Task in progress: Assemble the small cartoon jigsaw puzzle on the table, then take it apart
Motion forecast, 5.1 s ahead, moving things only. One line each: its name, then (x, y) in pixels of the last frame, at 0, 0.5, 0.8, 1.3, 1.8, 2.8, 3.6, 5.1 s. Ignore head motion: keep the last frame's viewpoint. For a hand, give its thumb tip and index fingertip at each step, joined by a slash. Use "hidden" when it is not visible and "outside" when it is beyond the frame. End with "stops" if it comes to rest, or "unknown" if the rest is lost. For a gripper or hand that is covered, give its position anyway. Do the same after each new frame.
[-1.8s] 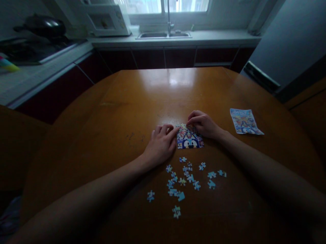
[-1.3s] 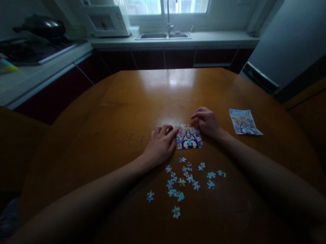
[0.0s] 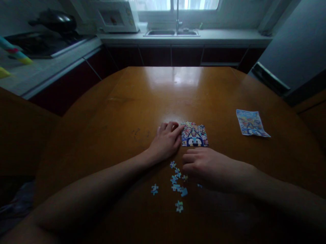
yellowish jigsaw piece: (185, 178) hidden hidden hidden (200, 118) (198, 122) (196, 123) (196, 124)
right hand: (188, 175)/(189, 180) (189, 179)/(185, 177) (190, 183)/(183, 182) (193, 160)/(188, 166) (200, 118)/(201, 119) (198, 122)/(196, 122) (197, 123)/(196, 124) (199, 122)/(190, 123)

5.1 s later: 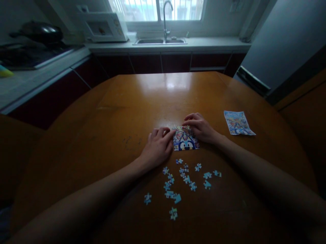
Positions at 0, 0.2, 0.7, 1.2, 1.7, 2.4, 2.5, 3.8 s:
right hand: (189, 126)/(181, 127) (187, 129)/(179, 130) (193, 124)/(188, 129) (190, 127)/(186, 131) (192, 124)/(187, 128) (197, 121)/(192, 123) (196, 124)/(190, 127) (189, 165)/(185, 165)

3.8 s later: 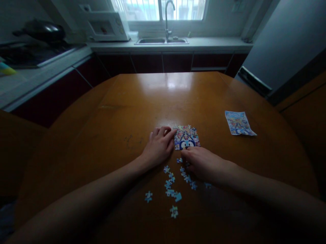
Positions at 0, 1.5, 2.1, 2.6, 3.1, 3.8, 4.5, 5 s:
multicolored jigsaw edge piece: (187, 163) (193, 125) stops
right hand: (190, 164)/(186, 164) (193, 124)/(191, 126) (192, 125)/(190, 127) (197, 124)/(193, 130) (197, 125)/(190, 129) (198, 125)/(192, 129) stops

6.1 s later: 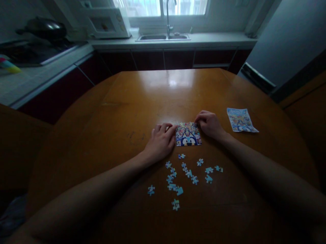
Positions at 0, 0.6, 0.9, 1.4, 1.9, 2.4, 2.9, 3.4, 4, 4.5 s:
light blue jigsaw piece: (169, 165) (169, 165) (169, 165) (169, 165) (169, 165) (168, 166) (193, 117) (192, 117) (178, 119) (177, 121)
left hand: (175, 136)/(178, 127) (168, 129)/(172, 123) (170, 128)/(172, 124) (169, 127)/(173, 124) (169, 127)/(173, 124) (169, 129)/(173, 125) (178, 138)/(183, 130) stops
right hand: (200, 121)/(196, 124) (169, 167)/(169, 166) (169, 163)/(170, 164) (169, 165)/(169, 165) (173, 163)/(168, 166) (172, 166)/(171, 171) (193, 116)/(194, 116) (192, 115)/(193, 116) (177, 119)/(177, 119) (177, 120)/(176, 122)

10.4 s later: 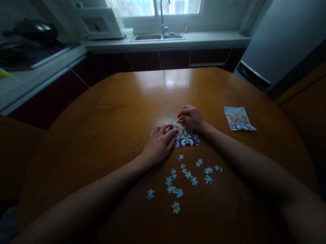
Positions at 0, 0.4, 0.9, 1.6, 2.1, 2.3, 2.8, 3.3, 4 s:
left hand: (176, 138)/(179, 131) (174, 136)/(176, 128) (169, 135)/(175, 129) stops

